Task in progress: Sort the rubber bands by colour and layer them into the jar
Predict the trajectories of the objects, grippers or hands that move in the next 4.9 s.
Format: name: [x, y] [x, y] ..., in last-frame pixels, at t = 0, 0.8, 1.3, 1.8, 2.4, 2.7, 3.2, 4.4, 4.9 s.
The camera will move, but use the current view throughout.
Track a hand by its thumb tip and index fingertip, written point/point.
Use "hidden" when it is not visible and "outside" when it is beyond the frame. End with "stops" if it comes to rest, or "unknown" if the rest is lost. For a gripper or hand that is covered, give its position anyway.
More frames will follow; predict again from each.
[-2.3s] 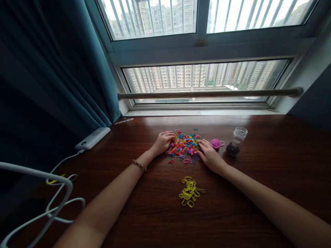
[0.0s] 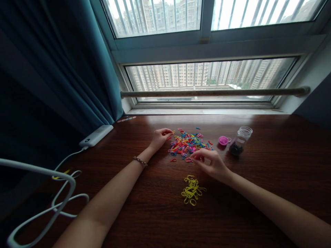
yellow rubber band: hidden hidden [196, 149] [185, 181] hidden hidden hidden hidden hidden
yellow rubber band: hidden hidden hidden hidden [173, 130] [184, 158] [187, 168] stops
yellow rubber band: hidden hidden hidden hidden hidden hidden hidden [178, 142] [190, 176]
left hand: [173, 134]/[173, 133] [186, 167]/[187, 168] [173, 139]/[179, 138] [174, 138]/[175, 139] [173, 134]/[173, 130] [181, 161]/[184, 158] [177, 149]/[176, 148] [178, 145]/[176, 144] [193, 175]/[190, 177]
right hand: [196, 160]/[192, 159] [207, 147]/[201, 146] [201, 152]/[197, 151] [190, 186]/[185, 188] [203, 149]/[198, 145] [204, 150]/[196, 147] [203, 150]/[198, 150] [207, 144]/[204, 141] [206, 144]/[204, 142]

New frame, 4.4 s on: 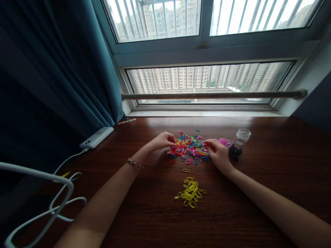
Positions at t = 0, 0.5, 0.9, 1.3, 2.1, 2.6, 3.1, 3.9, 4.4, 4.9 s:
yellow rubber band: [186, 170] [186, 170] [186, 170] [185, 174] [183, 183] hidden hidden hidden hidden hidden
yellow rubber band: [177, 144] [190, 178] hidden hidden hidden hidden hidden hidden hidden hidden
yellow rubber band: hidden hidden hidden hidden [180, 143] [187, 154] [192, 180] hidden hidden hidden
yellow rubber band: hidden hidden hidden hidden hidden hidden hidden [179, 142] [176, 137] [175, 136]
left hand: [177, 146]/[176, 146] [193, 177]/[190, 179] [186, 159]/[182, 163] [173, 142]/[173, 143] [180, 145]/[181, 145] [187, 154]/[187, 155] [192, 180]/[190, 180] [178, 143]/[178, 142] [176, 139]/[175, 139] [174, 137]/[176, 136]
right hand: [206, 146]/[203, 143] [206, 146]/[204, 144] [202, 149]/[201, 148] [189, 178]/[183, 178] [188, 184]/[184, 186] [205, 151]/[201, 149] [206, 149]/[201, 146] [195, 163]/[190, 164] [202, 152]/[196, 148] [204, 153]/[196, 153]

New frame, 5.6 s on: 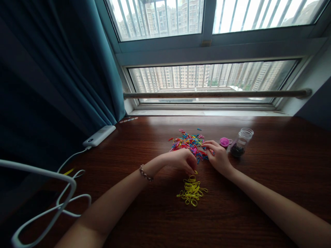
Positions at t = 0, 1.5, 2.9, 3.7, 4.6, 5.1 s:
yellow rubber band: hidden hidden [197, 143] [186, 182] hidden hidden
left hand: [196, 176]/[197, 175] [174, 143]/[173, 143] [185, 148]/[184, 145] [178, 139]/[180, 138] [178, 143]/[181, 143] [178, 142]/[178, 143]
right hand: [208, 149]/[201, 148] [196, 137]/[190, 137] [198, 143]/[197, 141] [191, 184]/[187, 184] [195, 154]/[185, 151] [195, 147]/[193, 145]

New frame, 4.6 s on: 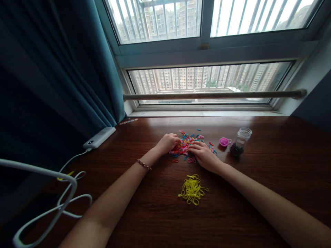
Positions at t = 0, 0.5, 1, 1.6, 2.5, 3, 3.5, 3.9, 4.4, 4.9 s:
yellow rubber band: hidden hidden [180, 140] [179, 140] [180, 141] [180, 140] [182, 143] [190, 169] [193, 173] hidden
left hand: [179, 143]/[181, 143] [178, 142]/[179, 143] [179, 141]/[180, 140] [178, 138]/[179, 139] [179, 139]/[180, 140] [179, 139]/[180, 140] [182, 144]/[182, 143] [190, 169]/[190, 169] [181, 143]/[180, 147] [177, 141]/[182, 140]
right hand: [195, 154]/[186, 151] [195, 147]/[194, 145] [195, 149]/[190, 146] [194, 151]/[187, 148] [194, 154]/[185, 150] [191, 156]/[184, 153] [198, 145]/[192, 141] [193, 152]/[188, 151] [194, 149]/[189, 149] [190, 160]/[192, 160]

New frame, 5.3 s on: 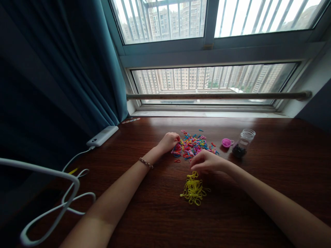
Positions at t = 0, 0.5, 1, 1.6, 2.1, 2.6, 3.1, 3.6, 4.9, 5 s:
yellow rubber band: hidden hidden hidden hidden [203, 141] [202, 139] [194, 176] hidden hidden hidden
yellow rubber band: hidden hidden hidden hidden hidden [179, 136] [177, 134] [188, 152] hidden hidden
yellow rubber band: hidden hidden hidden hidden hidden hidden hidden hidden [198, 147] [197, 155]
left hand: [179, 141]/[180, 142] [179, 142]/[180, 139] [183, 141]/[180, 140] [182, 139]/[182, 137] [181, 141]/[182, 139] [181, 136]/[180, 139] [180, 135]/[179, 137] [188, 153]/[187, 154] [184, 149]/[182, 148] [183, 148]/[182, 148]
right hand: [192, 171]/[190, 172] [201, 142]/[201, 148] [202, 142]/[199, 138] [200, 143]/[195, 141] [204, 141]/[203, 141] [203, 139]/[202, 139] [199, 174]/[195, 174] [205, 144]/[203, 144] [199, 149]/[199, 150] [198, 159]/[198, 159]

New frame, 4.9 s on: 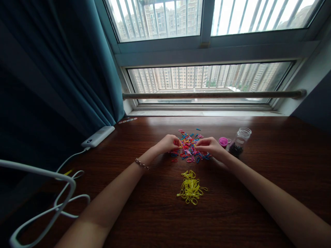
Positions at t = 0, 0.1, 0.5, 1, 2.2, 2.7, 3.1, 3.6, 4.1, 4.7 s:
yellow rubber band: [195, 146] [194, 154] hidden hidden hidden hidden hidden hidden hidden hidden
yellow rubber band: [180, 147] [181, 147] [181, 145] [191, 175] hidden hidden hidden hidden hidden hidden
left hand: [181, 148]/[179, 148] [180, 148]/[179, 147] [181, 146]/[181, 145] [193, 175]/[195, 177] [181, 144]/[180, 144] [177, 139]/[176, 140] [173, 137]/[173, 138] [179, 142]/[177, 142] [176, 137]/[175, 138] [175, 135]/[175, 135]
right hand: [195, 148]/[195, 149] [195, 159]/[195, 159] [197, 143]/[196, 146] [203, 143]/[197, 140] [193, 153]/[192, 152] [195, 145]/[195, 142] [194, 148]/[192, 145] [203, 139]/[199, 138] [206, 141]/[202, 142] [195, 158]/[193, 158]

